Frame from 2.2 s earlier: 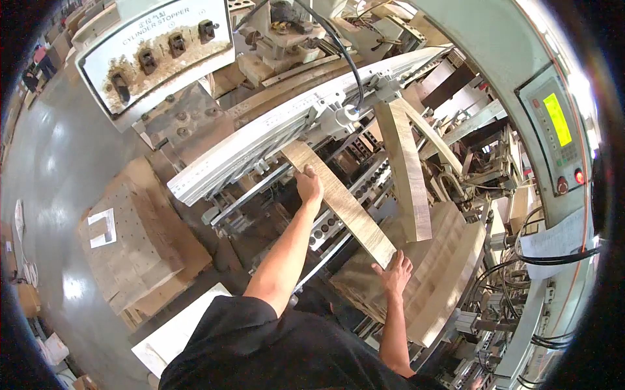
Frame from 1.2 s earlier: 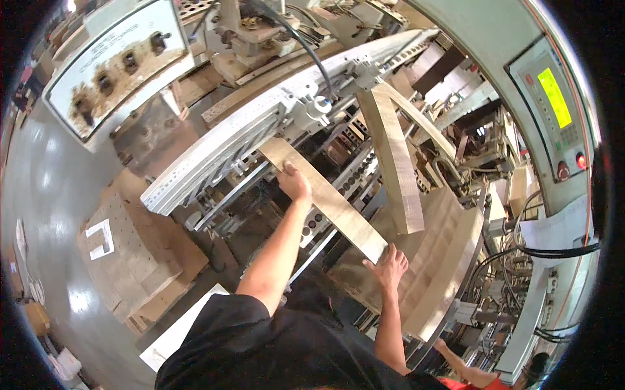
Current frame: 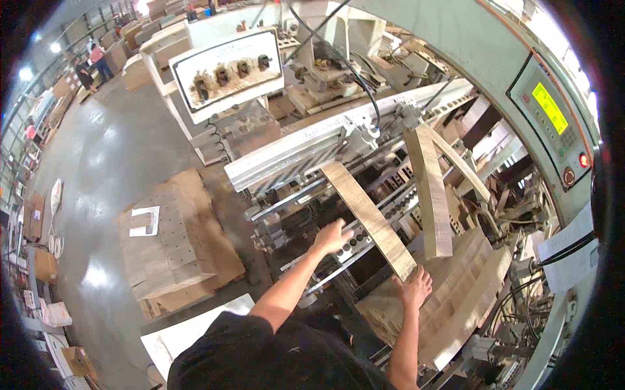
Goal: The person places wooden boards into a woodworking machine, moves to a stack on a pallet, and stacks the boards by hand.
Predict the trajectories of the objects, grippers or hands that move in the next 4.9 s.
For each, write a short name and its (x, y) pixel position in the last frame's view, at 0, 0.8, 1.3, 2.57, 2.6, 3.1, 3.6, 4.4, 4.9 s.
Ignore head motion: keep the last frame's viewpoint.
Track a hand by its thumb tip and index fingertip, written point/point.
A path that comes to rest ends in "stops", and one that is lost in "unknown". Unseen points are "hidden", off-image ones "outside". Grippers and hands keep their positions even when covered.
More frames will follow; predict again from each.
wooden board: (370, 217) (366, 216) (366, 218) (506, 186) (502, 168) (364, 234) (364, 216) (361, 217) (367, 222)
left hand: (352, 232)/(340, 223) (324, 239)/(318, 235) (322, 239)/(316, 234) (454, 217)/(459, 196) (468, 213)/(466, 191) (341, 198)/(340, 192) (340, 186)/(335, 192) (333, 183)/(330, 190) (332, 178)/(328, 189)
right hand: (395, 280)/(422, 266) (390, 275)/(417, 262) (389, 277)/(416, 262) (409, 297)/(433, 281) (400, 296)/(430, 279) (386, 315)/(410, 296) (400, 287)/(418, 266) (401, 285)/(415, 267) (399, 279)/(412, 263)

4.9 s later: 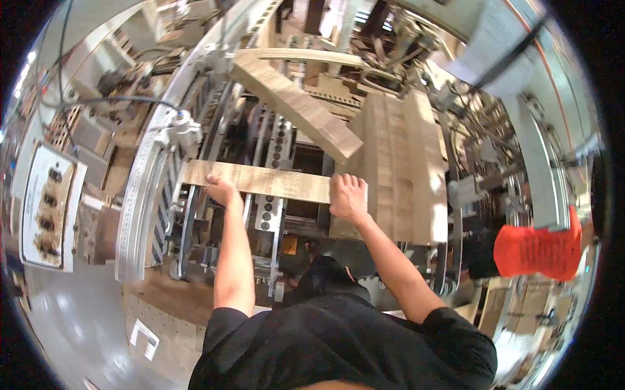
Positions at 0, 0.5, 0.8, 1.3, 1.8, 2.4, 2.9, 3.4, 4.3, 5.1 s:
wooden board: (266, 181) (273, 184) (270, 183) (270, 185) (262, 182) (309, 173) (403, 158) (402, 162) (407, 162) (407, 162)
wooden board: hidden hidden hidden hidden hidden hidden hidden (376, 163) (304, 126) (269, 184)
left hand: (207, 175)/(214, 184) (234, 211)/(228, 214) (241, 234)/(228, 238) (245, 239)/(234, 243) (246, 237)/(234, 238) (242, 234)/(233, 237) (244, 236)/(235, 239) (243, 237)/(234, 242) (248, 236)/(237, 240) (219, 181)/(225, 181)
right hand: (338, 200)/(337, 178) (331, 203)/(331, 178) (331, 202)/(331, 176) (329, 205)/(330, 175) (331, 207)/(330, 171) (368, 254)/(382, 224) (383, 220)/(406, 208) (388, 200)/(396, 189) (351, 197)/(367, 171) (341, 221)/(352, 189)

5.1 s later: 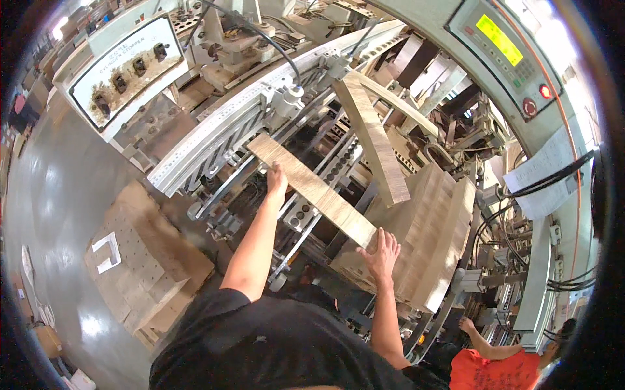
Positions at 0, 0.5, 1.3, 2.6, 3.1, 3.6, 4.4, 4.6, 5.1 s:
wooden board: (314, 189) (315, 183) (314, 184) (311, 178) (322, 184) (338, 179) (317, 190) (313, 199) (314, 184)
left hand: (276, 161)/(278, 165) (276, 153)/(276, 161) (273, 154)/(272, 162) (283, 211)/(267, 214) (280, 203)/(271, 207) (344, 197)/(353, 180) (289, 165)/(288, 164) (282, 173)/(278, 173) (280, 160)/(279, 167)
right hand: (358, 253)/(381, 231) (360, 240)/(383, 218) (358, 240)/(381, 218) (360, 233)/(380, 212) (392, 232)/(386, 238) (425, 239)/(417, 228) (368, 261)/(389, 237) (362, 261)/(380, 237) (362, 239)/(380, 215)

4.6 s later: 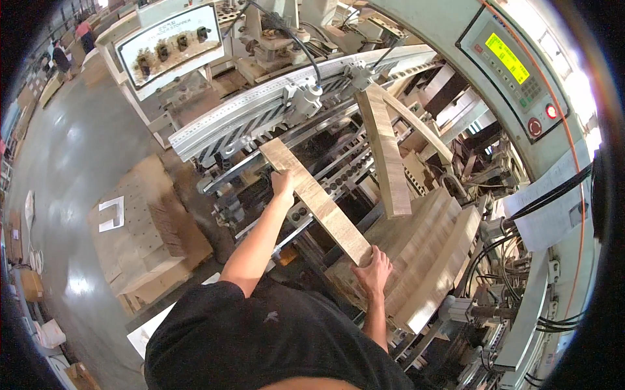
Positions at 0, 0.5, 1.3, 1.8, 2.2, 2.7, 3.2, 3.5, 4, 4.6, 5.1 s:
wooden board: (316, 200) (320, 184) (316, 182) (319, 186) (324, 191) (329, 193) (325, 188) (322, 184) (324, 202) (431, 240) (426, 252)
left hand: (291, 168)/(287, 169) (291, 157)/(290, 164) (288, 155)/(286, 162) (282, 153)/(282, 162) (278, 149)/(274, 159) (292, 182)/(283, 180) (279, 201)/(267, 201) stops
right hand: (353, 268)/(375, 247) (357, 247)/(378, 226) (359, 249)/(376, 229) (354, 246)/(371, 226) (352, 241)/(369, 222) (351, 238)/(365, 223) (346, 239)/(368, 219) (349, 244)/(367, 213) (349, 269)/(368, 243) (388, 283)/(412, 290) (395, 278)/(408, 272)

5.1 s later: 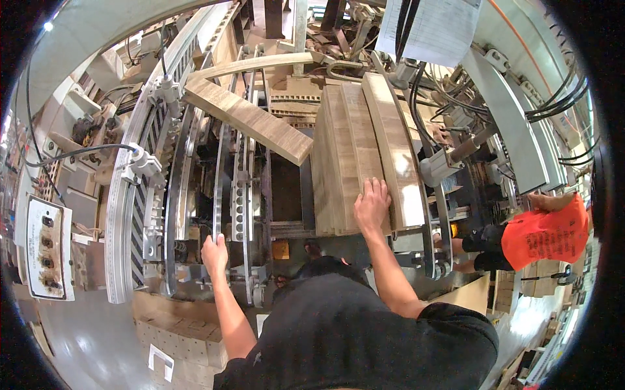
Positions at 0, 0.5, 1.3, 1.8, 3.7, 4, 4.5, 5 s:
wooden board: hidden (338, 157) (269, 143) (240, 223) (230, 191) stops
left hand: (220, 235)/(216, 241) (223, 237)/(218, 245) (226, 235)/(218, 242) (192, 220)/(195, 218) (194, 192)/(199, 201) (193, 190)/(199, 200) (230, 227)/(216, 227) (222, 238)/(212, 238)
right hand: (362, 196)/(368, 181) (337, 169)/(350, 148) (330, 201)/(343, 170) (323, 246)/(319, 214) (307, 203)/(312, 172) (303, 206)/(309, 175) (296, 206)/(303, 175) (302, 198)/(306, 171)

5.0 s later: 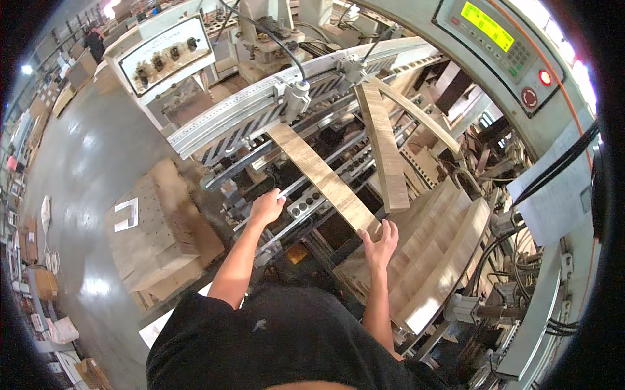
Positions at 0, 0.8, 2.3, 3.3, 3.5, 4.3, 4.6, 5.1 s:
wooden board: (325, 178) (339, 185) (323, 178) (324, 185) (323, 185) (316, 184) (324, 181) (322, 177)
left hand: (284, 199)/(277, 191) (329, 210)/(339, 189) (293, 149)/(293, 156) (284, 147)/(284, 157) (281, 147)/(281, 156) (269, 142)/(265, 149) (292, 179)/(284, 179) (290, 199)/(280, 191)
right hand: (364, 234)/(385, 221) (398, 247)/(398, 242) (357, 242)/(378, 218) (352, 240)/(373, 215) (350, 240)/(370, 214) (344, 233)/(363, 208) (349, 235)/(368, 211) (352, 235)/(372, 210)

